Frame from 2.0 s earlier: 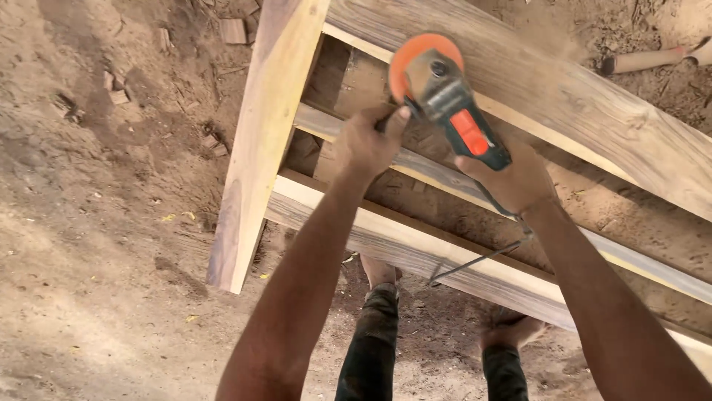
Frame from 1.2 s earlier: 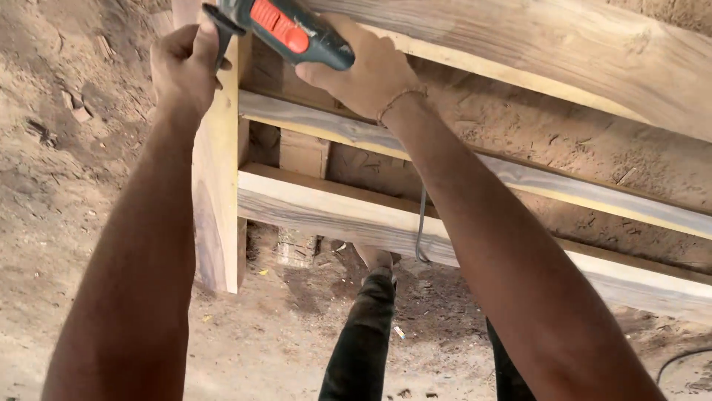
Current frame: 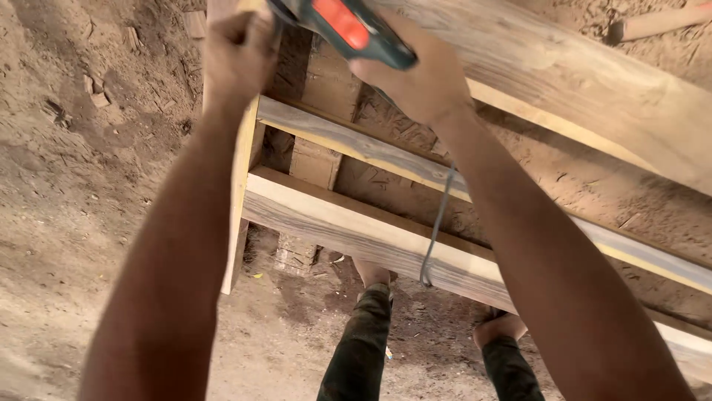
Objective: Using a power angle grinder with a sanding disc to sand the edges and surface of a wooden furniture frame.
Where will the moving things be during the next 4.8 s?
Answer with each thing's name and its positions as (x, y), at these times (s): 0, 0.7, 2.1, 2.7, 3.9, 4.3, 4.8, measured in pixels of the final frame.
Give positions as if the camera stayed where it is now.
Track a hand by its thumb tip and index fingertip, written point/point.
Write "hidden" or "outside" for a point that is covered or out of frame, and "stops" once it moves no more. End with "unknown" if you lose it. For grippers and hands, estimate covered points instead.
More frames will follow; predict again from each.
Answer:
angle grinder with orange sanding disc: (328, 13) (524, 63) (647, 158) outside outside (675, 209) outside
left hand: (274, 13)/(266, 21) (466, 61)/(452, 82) (652, 143)/(614, 137) outside outside (679, 186)/(647, 178) outside
right hand: (362, 72)/(379, 13) (550, 137)/(579, 82) (629, 226)/(615, 207) outside outside/(693, 279) (655, 260)/(628, 238) outside/(675, 270)

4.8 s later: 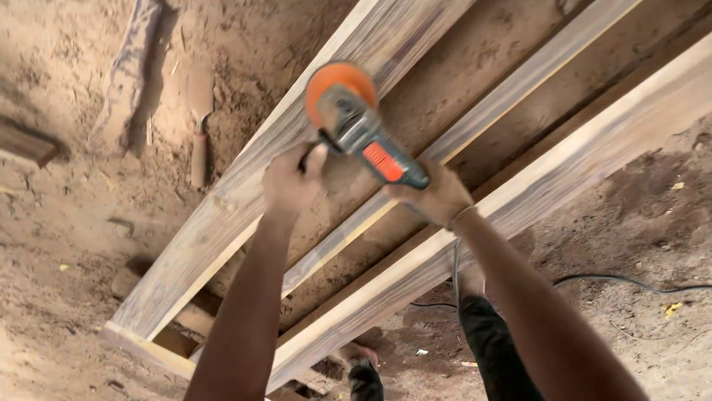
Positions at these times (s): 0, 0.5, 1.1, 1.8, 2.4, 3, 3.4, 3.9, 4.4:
angle grinder with orange sanding disc: (364, 136) (457, 80) outside (328, 197) (260, 273) (396, 167) (311, 233) (256, 289) (208, 331)
left hand: (323, 150)/(316, 153) (411, 72)/(391, 85) outside/(431, 17) (287, 207)/(286, 209) (228, 293)/(233, 288) (345, 186)/(345, 188) (274, 249)/(279, 252) (217, 311)/(224, 311) (170, 358)/(179, 355)
right hand: (386, 192)/(405, 184) (465, 143)/(468, 134) (515, 71)/(511, 82) (348, 246)/(362, 237) (284, 312)/(299, 297) (413, 217)/(420, 207) (340, 274)/(349, 269) (288, 319)/(297, 312) (244, 353)/(257, 343)

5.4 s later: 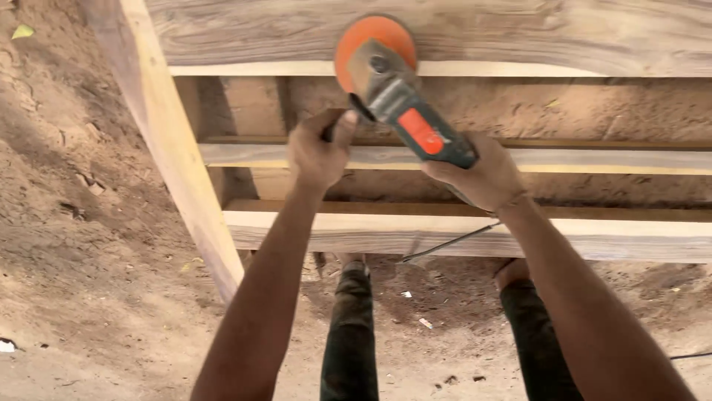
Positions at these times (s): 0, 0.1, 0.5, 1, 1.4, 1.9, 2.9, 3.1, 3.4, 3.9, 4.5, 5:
angle grinder with orange sanding disc: (400, 106) (466, 100) (636, 121) (380, 100) (589, 90) outside (370, 92) (263, 95) (319, 109) (637, 101) (682, 242) (537, 326)
left hand: (352, 111)/(347, 116) (417, 107)/(405, 110) (587, 108)/(559, 119) (339, 116)/(344, 127) (535, 93)/(519, 100) outside (324, 85)/(312, 90) (218, 98)/(223, 108) (278, 121)/(280, 127) (591, 106)/(571, 104) (690, 236)/(662, 220) (497, 295)/(479, 285)
right hand: (422, 171)/(437, 151) (483, 171)/(498, 150) (617, 189)/(608, 183) (433, 158)/(441, 134) (608, 159)/(614, 155) outside (382, 152)/(387, 145) (295, 156)/(305, 141) (361, 163)/(373, 150) (642, 175)/(646, 165) (649, 289)/(658, 254) (590, 381)/(513, 352)

